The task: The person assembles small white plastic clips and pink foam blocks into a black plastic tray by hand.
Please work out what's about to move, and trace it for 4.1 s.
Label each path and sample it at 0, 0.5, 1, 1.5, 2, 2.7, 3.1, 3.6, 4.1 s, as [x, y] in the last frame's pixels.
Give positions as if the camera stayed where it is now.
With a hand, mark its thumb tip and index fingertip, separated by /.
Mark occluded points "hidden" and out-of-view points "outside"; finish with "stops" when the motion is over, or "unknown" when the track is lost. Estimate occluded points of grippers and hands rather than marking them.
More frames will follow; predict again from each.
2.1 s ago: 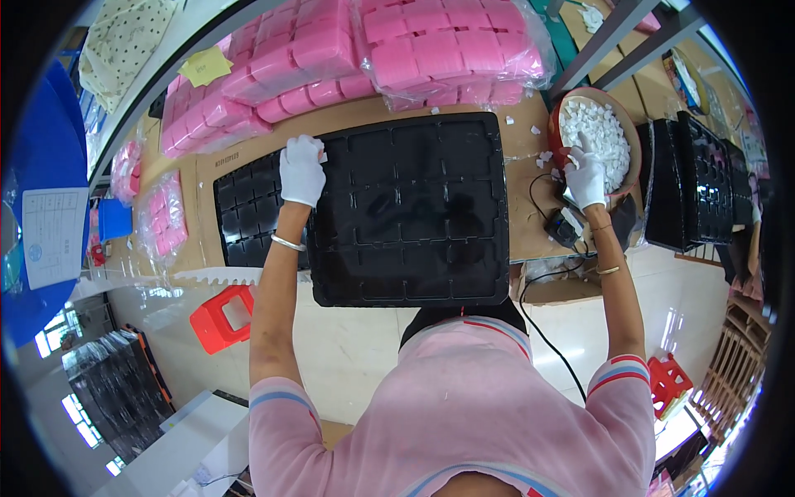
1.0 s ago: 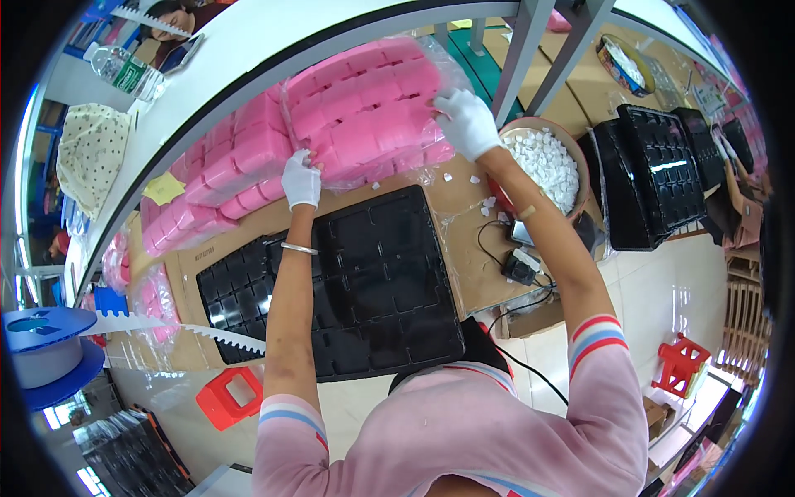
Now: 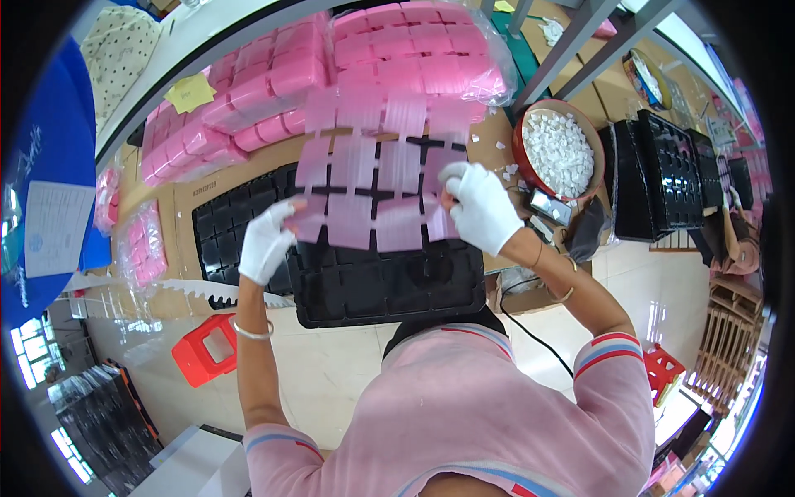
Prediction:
black plastic tray: [388, 258] [388, 258] [388, 258] [388, 258] [388, 258] [388, 258] [373, 239] [363, 254] [189, 341]
pink slotted foam sheet: [379, 168] [371, 218] [373, 229] [376, 233] [380, 233] [378, 229] [381, 226] [373, 228] hidden
left hand: [291, 234]/[302, 206] [305, 293]/[314, 270] [308, 302]/[314, 281] [343, 232]/[321, 204] [338, 199]/[305, 181] [349, 316]/[328, 284] [337, 328]/[319, 304] [348, 314]/[340, 283] [216, 403]/[213, 398]
right hand: [456, 200]/[456, 200] [452, 252]/[454, 250] [452, 265]/[455, 264] [408, 223]/[421, 182] [410, 205]/[435, 167] [446, 319]/[447, 275] [458, 315]/[452, 281] [467, 324]/[455, 310] [333, 387]/[308, 411]

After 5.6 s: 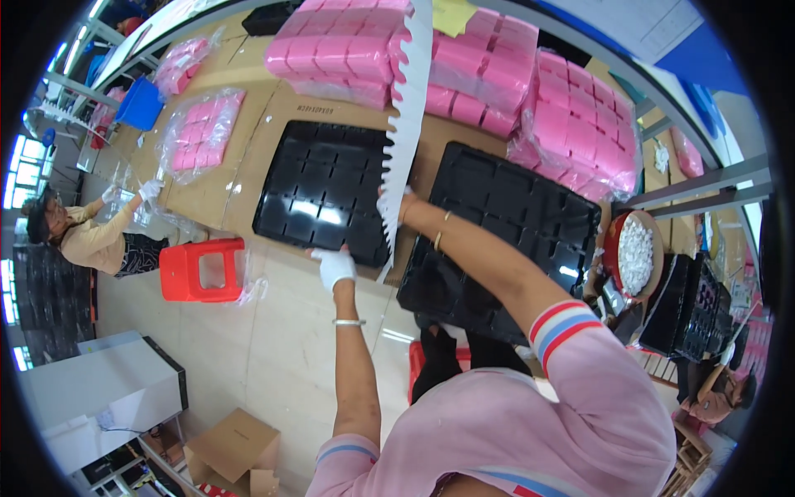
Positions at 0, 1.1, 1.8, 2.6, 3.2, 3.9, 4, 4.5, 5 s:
long white sticker strip: [407, 118] [332, 155] [300, 145] [251, 166] [379, 170] [451, 190] [443, 192] [317, 183] [386, 172]
small white adhesive tab: hidden hidden [466, 175] [459, 160] stops
left hand: [344, 245]/[303, 252] [405, 286]/[403, 278] [395, 315]/[396, 319] [399, 320]/[400, 321] [414, 305]/[416, 296] [385, 325]/[381, 329] [389, 326]/[384, 328] [406, 322]/[406, 313] [443, 316]/[442, 314]
right hand: [379, 212]/[376, 192] [417, 268]/[410, 262] [473, 166]/[472, 164] [455, 162]/[461, 153] [432, 307]/[431, 297] [431, 282]/[435, 282] [430, 281]/[435, 280] [427, 279]/[430, 271] [487, 336]/[485, 332]

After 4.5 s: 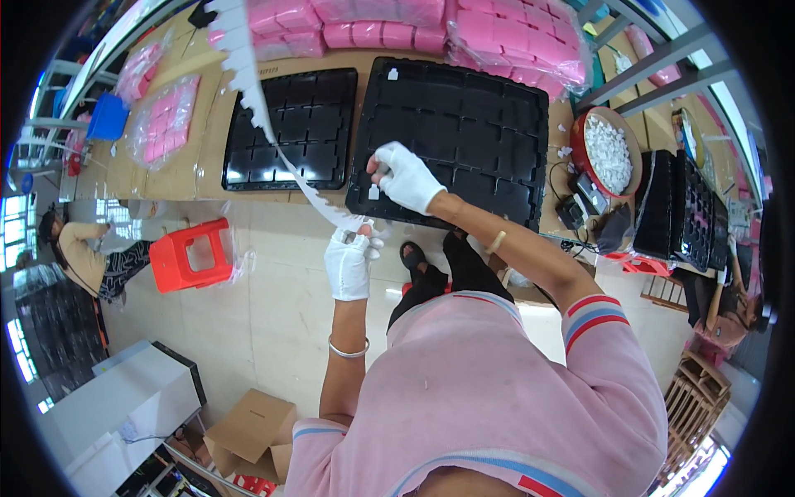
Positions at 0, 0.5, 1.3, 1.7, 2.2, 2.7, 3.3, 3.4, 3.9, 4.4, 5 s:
long white sticker strip: [261, 118] [347, 83] [254, 124] [413, 113] [215, 120] [174, 129] [234, 93] [317, 89] stops
small white adhesive tab: [393, 75] [393, 75] [393, 75] [393, 75] [393, 75] [393, 75] [393, 75] [393, 75] [382, 74] [379, 99] [374, 137]
small white adhesive tab: hidden hidden hidden hidden [496, 146] [518, 107] [528, 124] [529, 128] [538, 145] [508, 184] [516, 194]
left hand: [364, 231]/[363, 222] [393, 210]/[395, 211] [395, 234]/[392, 227] [424, 225]/[424, 219] [364, 216]/[364, 215] [318, 213]/[315, 218] [354, 203]/[353, 203] [379, 161]/[379, 157] [376, 70]/[375, 72] [380, 75]/[382, 72] [360, 136]/[363, 133]
right hand: [375, 182]/[377, 174] [440, 221]/[436, 215] [517, 217]/[522, 211] [455, 224]/[457, 212] [507, 141]/[510, 141] [524, 96]/[525, 90] [525, 97]/[524, 89] [523, 102]/[520, 94] [550, 145]/[547, 136] [523, 180]/[520, 168] [524, 196]/[526, 193]

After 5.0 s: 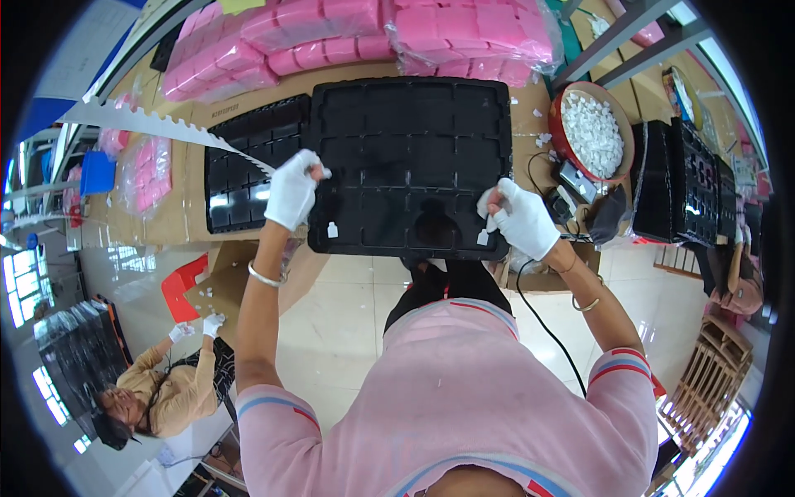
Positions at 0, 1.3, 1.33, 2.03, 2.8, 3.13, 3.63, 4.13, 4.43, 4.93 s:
pink slotted foam sheet: [472, 22] [472, 22] [472, 22] [472, 22] [472, 22] [472, 22] [472, 22] [472, 22] [472, 22] [464, 2]
small white adhesive tab: [333, 230] [326, 244] [323, 247] [431, 264] [423, 247] hidden hidden hidden hidden hidden
small white adhesive tab: [482, 237] [485, 238] [483, 238] [484, 236] [462, 247] hidden hidden hidden hidden hidden
left hand: [316, 171]/[317, 169] [319, 237]/[321, 236] [313, 241]/[315, 240] [427, 258]/[432, 252] [420, 242]/[422, 234] [412, 236]/[416, 227] [335, 259]/[333, 248] [261, 288]/[263, 283] [287, 234]/[290, 229] [409, 41]/[411, 27]
right hand: [492, 209]/[495, 205] [497, 236]/[494, 232] [497, 237]/[493, 233] [497, 227]/[496, 225] [468, 242]/[472, 239] [417, 245]/[417, 237] [414, 252]/[380, 247] [454, 152]/[440, 140] [495, 118]/[488, 109] [498, 47]/[501, 41]

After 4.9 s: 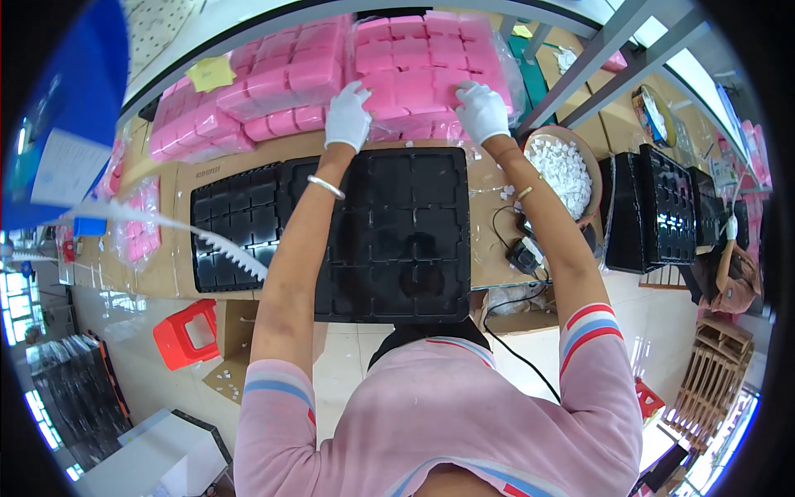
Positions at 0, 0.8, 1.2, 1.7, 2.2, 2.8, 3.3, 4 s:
pink slotted foam sheet: [422, 60] [418, 63] [410, 56] [414, 47] [397, 78] [383, 215] [367, 358] [375, 242]
left hand: [371, 107]/[371, 92] [366, 77]/[368, 75] [382, 97]/[371, 67] [463, 81]/[408, 50] [343, 103]/[338, 98] [297, 264]/[300, 260] [278, 334]/[278, 330] [294, 185]/[293, 183]
right hand: [457, 105]/[459, 97] [461, 68]/[460, 66] [459, 44]/[459, 37] [450, 41]/[452, 30] [467, 88]/[464, 76] [419, 275]/[416, 271] [421, 345]/[421, 336] [396, 166]/[396, 162]

